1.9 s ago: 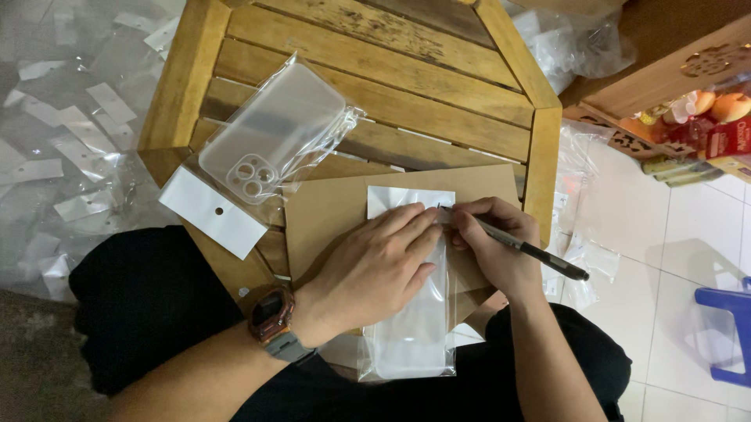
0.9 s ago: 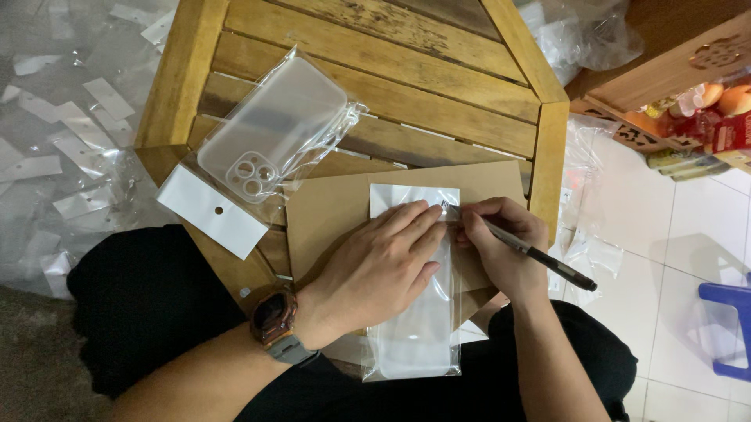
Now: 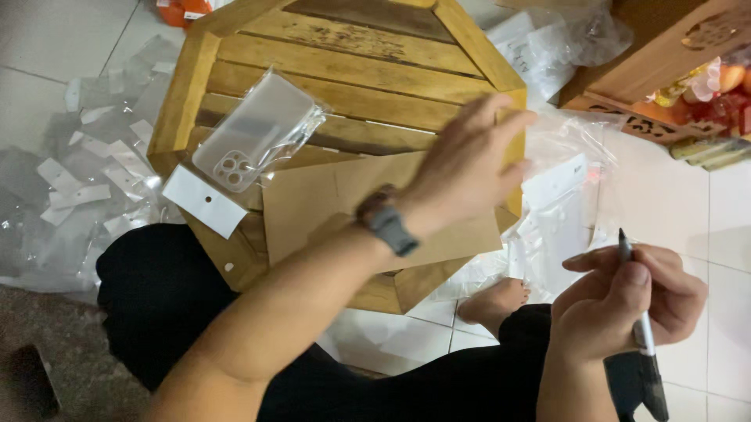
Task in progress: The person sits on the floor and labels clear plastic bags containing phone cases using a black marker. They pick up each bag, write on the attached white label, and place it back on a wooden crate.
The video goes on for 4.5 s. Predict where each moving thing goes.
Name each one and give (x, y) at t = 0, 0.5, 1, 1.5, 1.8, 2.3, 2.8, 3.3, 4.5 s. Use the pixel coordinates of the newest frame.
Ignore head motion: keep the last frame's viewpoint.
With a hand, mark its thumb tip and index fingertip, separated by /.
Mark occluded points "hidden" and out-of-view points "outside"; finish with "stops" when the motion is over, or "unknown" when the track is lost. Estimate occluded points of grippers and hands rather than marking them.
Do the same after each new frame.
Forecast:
black marker pen: (642, 326) (604, 286) (496, 224) (495, 232) (497, 233) (495, 232) (494, 233) (679, 321) (730, 344)
bagged clear phone case: (244, 150) (324, 167) (386, 273) (385, 271) (385, 271) (385, 272) (386, 271) hidden hidden
bagged clear phone case: hidden hidden hidden hidden hidden hidden hidden (498, 269) (455, 265)
left hand: (516, 163)/(519, 109) (350, 192)/(368, 176) (397, 262)/(409, 212) (398, 268)/(407, 220) (397, 270)/(407, 221) (397, 269)/(407, 220) (394, 269)/(405, 222) (455, 355)/(488, 339) (478, 250)/(452, 235)
right hand: (646, 267)/(643, 263) (582, 224)/(575, 223) (444, 198)/(440, 196) (438, 207)/(436, 205) (442, 208)/(440, 206) (442, 206)/(441, 205) (443, 204)/(441, 205) (665, 260)/(655, 259) outside/(731, 356)

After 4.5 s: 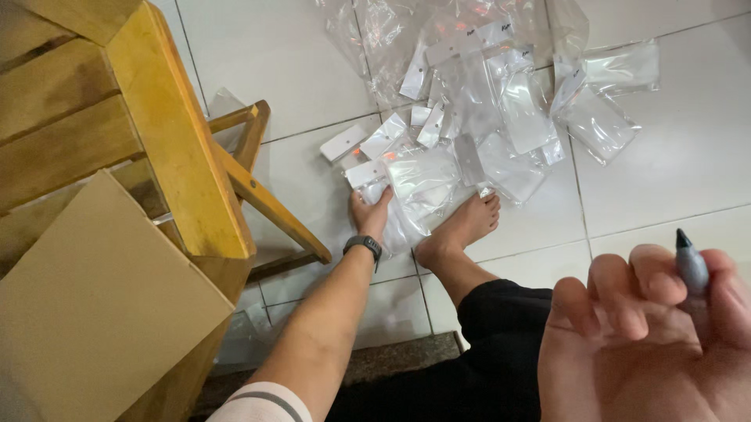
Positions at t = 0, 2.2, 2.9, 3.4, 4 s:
black marker pen: (692, 267) hidden hidden hidden (239, 364)
bunch of bagged phone cases: hidden (106, 322) (123, 316) (26, 372) outside
left hand: (395, 180)/(363, 175) (152, 354)/(149, 346) (141, 299)/(106, 315) (23, 383)/(15, 374) outside

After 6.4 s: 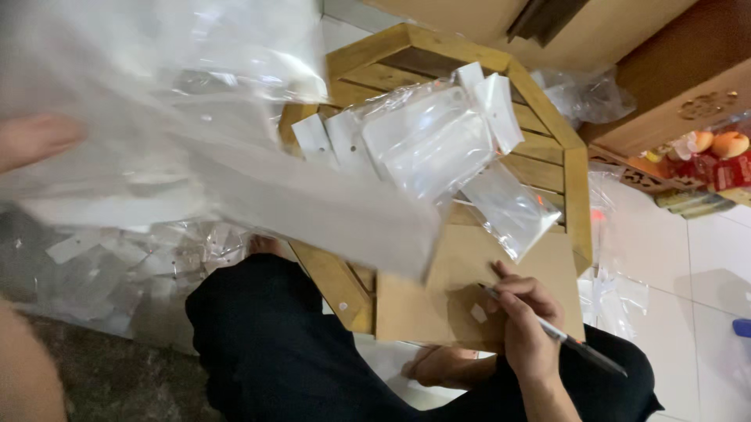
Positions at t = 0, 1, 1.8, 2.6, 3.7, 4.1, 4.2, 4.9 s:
black marker pen: (554, 332) (543, 297) (506, 304) (552, 320) (561, 338) (565, 342) stops
bunch of bagged phone cases: (199, 123) (429, 139) (453, 174) stops
bagged clear phone case: hidden hidden hidden (455, 352) (475, 370) stops
left hand: (141, 128)/(83, 9) (383, 167)/(393, 68) (405, 164)/(418, 100) (447, 350)/(466, 329) (471, 370)/(485, 322) stops
right hand: (507, 297)/(500, 295) (505, 277)/(497, 279) (464, 281)/(457, 282) (503, 292)/(497, 285) (500, 313)/(497, 303) stops

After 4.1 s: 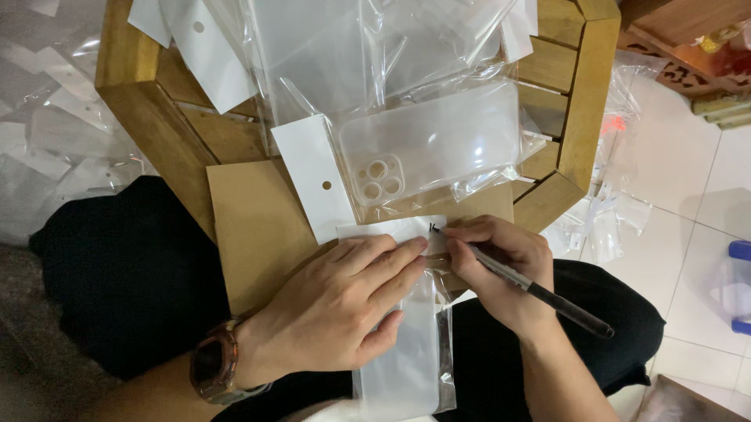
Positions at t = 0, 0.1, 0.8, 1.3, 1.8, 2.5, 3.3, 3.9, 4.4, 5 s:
black marker pen: (523, 282) (525, 283) (526, 285) (528, 288) outside (563, 288) (526, 264) (531, 271) (529, 270) (750, 400)
bagged clear phone case: (399, 319) (399, 319) (399, 318) (399, 318) (642, 297) hidden hidden hidden hidden hidden
bagged clear phone case: (405, 155) (405, 155) (405, 155) (405, 155) (405, 155) (407, 304) (398, 318) (401, 315) (403, 314) (671, 330)
left hand: (397, 315)/(420, 260) (397, 315)/(420, 260) (398, 314)/(418, 261) (397, 314)/(417, 263) (589, 305)/(673, 265) (394, 274)/(409, 226) (401, 300)/(422, 248) (401, 300)/(422, 249) (400, 302)/(419, 249) (603, 254)/(686, 193)
right hand: (456, 244)/(455, 236) (456, 244)/(455, 237) (458, 244)/(456, 235) (462, 242)/(459, 235) outside (508, 236)/(502, 233) (460, 229)/(457, 221) (462, 231)/(458, 221) (464, 229)/(461, 222) outside/(699, 396)

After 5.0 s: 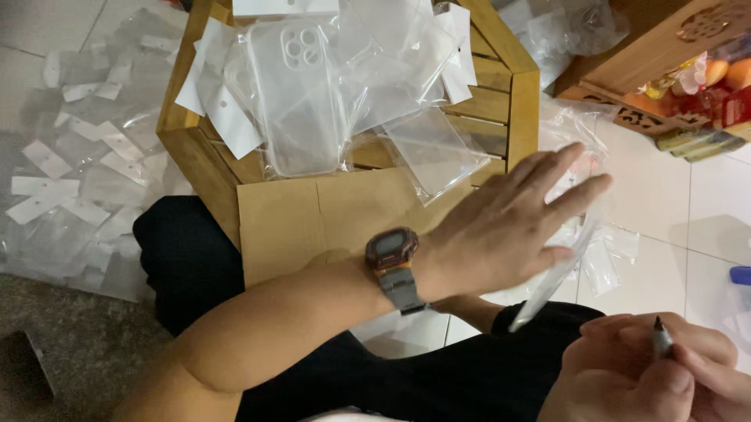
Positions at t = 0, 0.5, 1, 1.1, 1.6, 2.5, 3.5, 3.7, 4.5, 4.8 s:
black marker pen: (662, 342) (568, 316) (493, 275) (501, 278) (487, 260) (490, 276) (490, 277) (491, 278) (575, 332) (532, 321)
bagged clear phone case: (298, 80) (289, 93) (293, 87) (272, 148) (362, 287) (366, 278) (368, 280) (368, 281) hidden hidden
bagged clear phone case: hidden hidden (233, 123) (233, 123) (233, 123) (233, 123) (233, 123) (233, 123) (240, 120) (269, 121)
left hand: (539, 241)/(583, 184) (309, 165)/(299, 96) (263, 178)/(270, 149) (276, 222)/(285, 181) (376, 271)/(390, 234) (381, 290)/(391, 248) (380, 291)/(389, 249) (380, 291)/(388, 247) (325, 159)/(318, 95) (251, 151)/(264, 125)
right hand: (671, 358)/(629, 349) (539, 259)/(536, 257) (453, 238)/(445, 236) (460, 241)/(451, 238) (432, 229)/(430, 225) (432, 246)/(430, 240) (433, 242)/(431, 237) (440, 244)/(438, 239) (557, 306)/(560, 292) (507, 272)/(505, 270)

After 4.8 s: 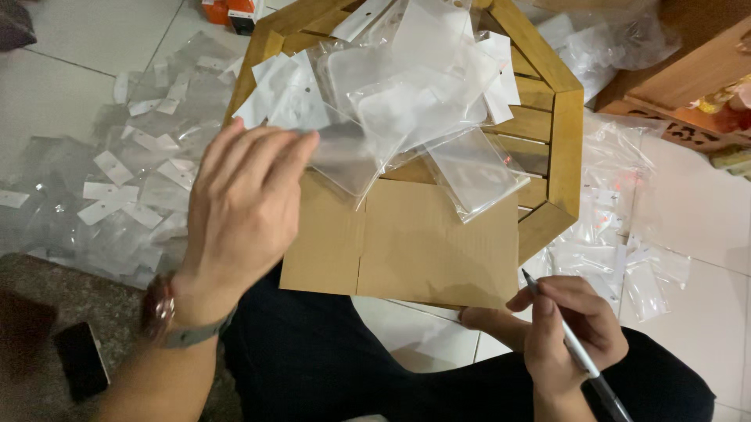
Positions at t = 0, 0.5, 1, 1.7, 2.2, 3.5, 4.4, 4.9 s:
black marker pen: (576, 348) (560, 303) (525, 284) (534, 290) (532, 292) (643, 378) (581, 339) (532, 287)
bagged clear phone case: (323, 143) (400, 299) (420, 306) (418, 302) (419, 302) hidden hidden hidden
bagged clear phone case: (428, 49) hidden hidden hidden hidden (450, 17) (384, 236) (415, 313)
left hand: (305, 170)/(317, 146) (411, 273)/(434, 249) (416, 288)/(424, 251) (416, 288)/(424, 251) (416, 289)/(424, 251) (503, 39)/outside (347, 277)/(330, 257) (431, 312)/(436, 256)
right hand: (549, 295)/(547, 293) (510, 256)/(508, 252) (468, 256)/(464, 249) (475, 257)/(471, 253) (473, 257)/(470, 252) (650, 398)/(649, 367) (544, 281)/(540, 278) (478, 252)/(474, 248)

